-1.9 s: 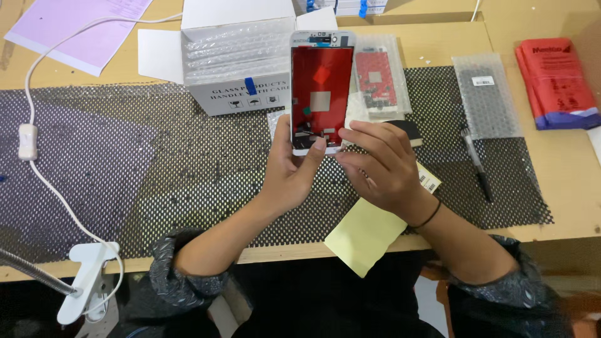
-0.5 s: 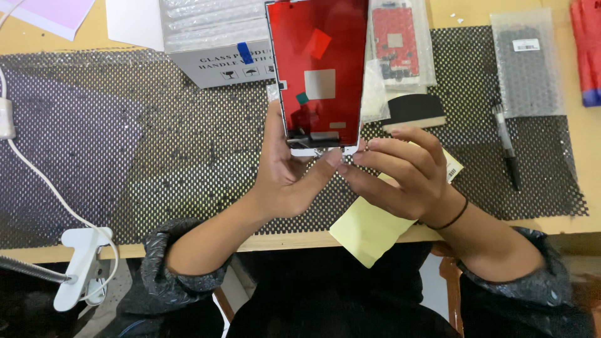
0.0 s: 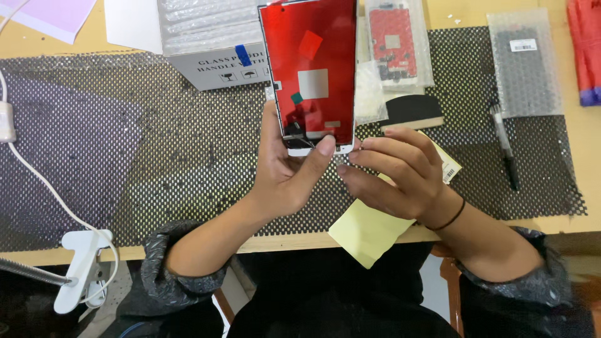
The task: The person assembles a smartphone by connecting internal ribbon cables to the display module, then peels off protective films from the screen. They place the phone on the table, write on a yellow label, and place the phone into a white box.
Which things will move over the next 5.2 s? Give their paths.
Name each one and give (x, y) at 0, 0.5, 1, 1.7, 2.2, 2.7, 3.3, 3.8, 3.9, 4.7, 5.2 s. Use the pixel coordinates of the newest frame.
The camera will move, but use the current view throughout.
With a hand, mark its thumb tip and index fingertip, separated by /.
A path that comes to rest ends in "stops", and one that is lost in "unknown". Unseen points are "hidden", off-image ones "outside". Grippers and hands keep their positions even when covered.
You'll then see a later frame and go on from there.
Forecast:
white phone display with red backing: (312, 73) (309, 71) (319, 75) (326, 75) (325, 77) (355, 92) (356, 92) (343, 85) (339, 80) (352, 88) (348, 84)
left hand: (328, 142)/(311, 101) (327, 140)/(309, 97) (345, 154)/(326, 103) (354, 151)/(335, 108) (345, 148)/(326, 110) (356, 156)/(349, 118) (349, 146)/(345, 120) (352, 151)/(338, 116) (349, 148)/(336, 115) (341, 154)/(340, 120) (339, 150)/(339, 116)
right hand: (343, 170)/(338, 172) (346, 173)/(345, 171) (374, 162)/(374, 158) (350, 178)/(355, 174) (356, 172)/(356, 170) (361, 139)/(365, 136) (362, 134)/(365, 127) (366, 134)/(394, 74) (367, 130)/(380, 91) (362, 129)/(366, 129) (359, 127)/(366, 115)

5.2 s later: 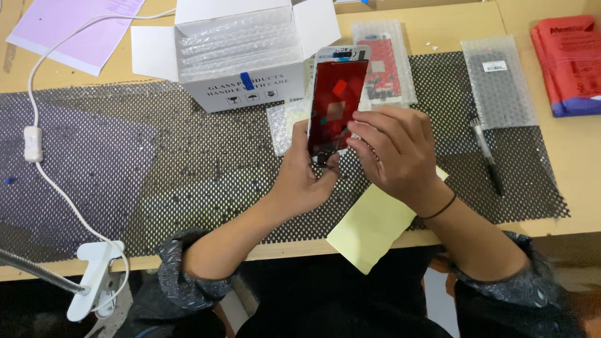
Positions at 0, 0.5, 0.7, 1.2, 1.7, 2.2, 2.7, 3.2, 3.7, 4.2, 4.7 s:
white phone display with red backing: (336, 102) (333, 101) (334, 101) (340, 106) (339, 106) (353, 110) (373, 98) (375, 94) (441, 60) (470, 22) (449, 49)
yellow label backing sheet: (381, 214) (381, 214) (381, 214) (381, 214) (381, 214) (381, 214) (400, 215) (418, 223) (408, 217) (394, 235) (378, 177)
left hand: (332, 160)/(329, 129) (326, 159)/(324, 128) (329, 158)/(327, 127) (341, 154)/(334, 129) (338, 159)/(331, 132) (349, 166)/(338, 130) (332, 173)/(350, 117) (340, 158)/(349, 118) (419, 265)/(408, 226) (391, 198)/(406, 201) (385, 128)/(396, 122)
right hand: (346, 137)/(351, 127) (344, 141)/(350, 141) (343, 140)/(352, 140) (345, 139)/(350, 139) (353, 142)/(374, 87) (358, 137)/(357, 143) (361, 139)/(361, 112) (368, 132)/(366, 99) (430, 84)/(444, 51) (453, 59)/(450, 28) (422, 89)/(437, 56)

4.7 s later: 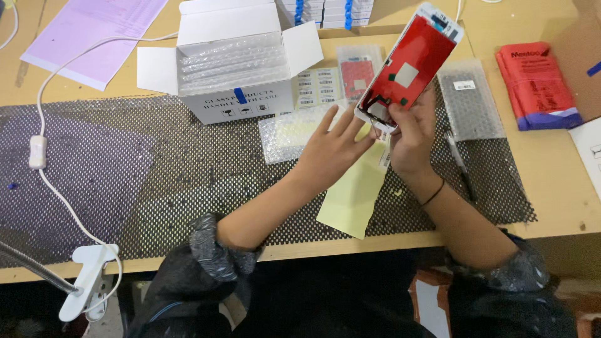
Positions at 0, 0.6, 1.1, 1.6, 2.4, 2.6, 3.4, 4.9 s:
white phone display with red backing: (409, 69) (376, 98) (374, 101) (374, 103) (371, 104) (366, 106) (359, 112) (388, 96)
yellow label backing sheet: (359, 183) (364, 171) stops
left hand: (363, 138)/(371, 132) (343, 152)/(352, 145) (344, 158)/(351, 157) (338, 155)/(353, 159) (342, 150)/(351, 163) (341, 151)/(348, 162) (344, 158)/(338, 156) (342, 153)/(339, 149)
right hand: (390, 102)/(401, 75) (365, 133)/(375, 97) (346, 141)/(373, 99) (343, 142)/(375, 94) (343, 141)/(363, 112) (342, 143)/(360, 114) (336, 144)/(350, 116) (364, 128)/(381, 97)

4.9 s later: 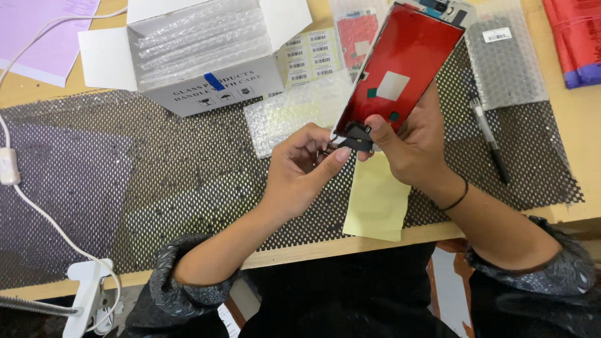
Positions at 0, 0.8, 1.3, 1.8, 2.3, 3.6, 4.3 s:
white phone display with red backing: (401, 73) (411, 59) (403, 60) (411, 58) (415, 62) stops
left hand: (344, 153)/(340, 147) (329, 149)/(305, 126) (326, 147)/(301, 124) (327, 149)/(304, 116) (329, 141)/(330, 138) (330, 145)/(333, 142) (331, 149)/(333, 147)
right hand: (370, 119)/(392, 73) (354, 127)/(405, 50) (348, 126)/(398, 55) (352, 122)/(407, 54) (352, 123)/(413, 54) (354, 127)/(418, 56) (354, 127)/(419, 54)

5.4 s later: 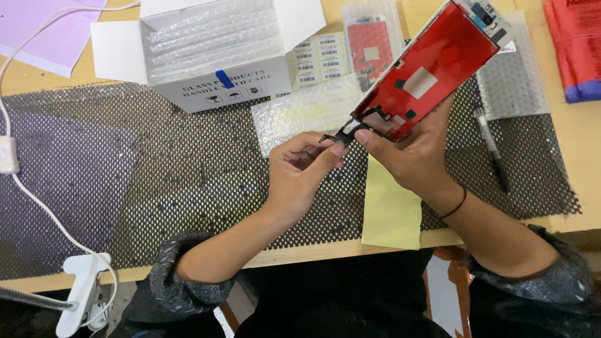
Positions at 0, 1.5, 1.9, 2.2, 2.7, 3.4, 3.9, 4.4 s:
white phone display with red backing: (429, 71) (403, 81) (390, 88) (382, 91) (371, 96) (422, 72) stops
left hand: (339, 149)/(339, 148) (347, 149)/(351, 134) (347, 150)/(342, 140) (355, 150)/(342, 139) (352, 155)/(329, 143) (343, 147)/(330, 124) (343, 150)/(321, 125) (344, 151)/(321, 126)
right hand: (361, 130)/(426, 60) (380, 128)/(400, 76) (363, 136)/(389, 76) (356, 132)/(376, 75) (346, 140)/(365, 83) (383, 128)/(416, 65) (378, 126)/(414, 60) (378, 127)/(413, 62)

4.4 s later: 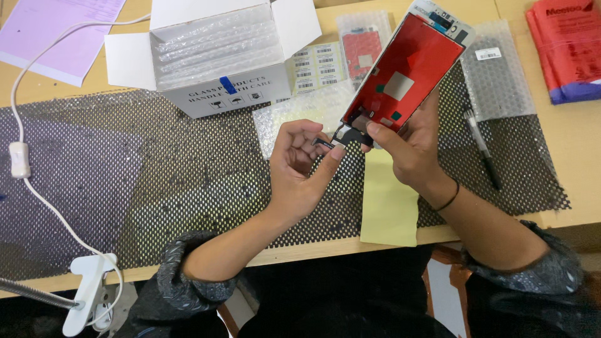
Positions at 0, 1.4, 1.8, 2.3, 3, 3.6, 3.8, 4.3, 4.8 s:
white phone display with red backing: (405, 74) (341, 103) (335, 105) (342, 104) (350, 94) (355, 96) (357, 98) (373, 92) (385, 94)
left hand: (340, 149)/(318, 127) (333, 147)/(307, 119) (329, 140)/(311, 121) (327, 147)/(312, 125) (323, 147)/(316, 128) (335, 151)/(317, 130) (337, 154)/(320, 134) (342, 170)/(340, 138) (346, 163)/(356, 152)
right hand: (370, 126)/(400, 67) (347, 158)/(338, 111) (340, 146)/(332, 126) (347, 140)/(340, 125) (358, 137)/(345, 98) (351, 160)/(355, 93) (353, 161)/(357, 93) (355, 159)/(377, 91) (357, 155)/(384, 82)

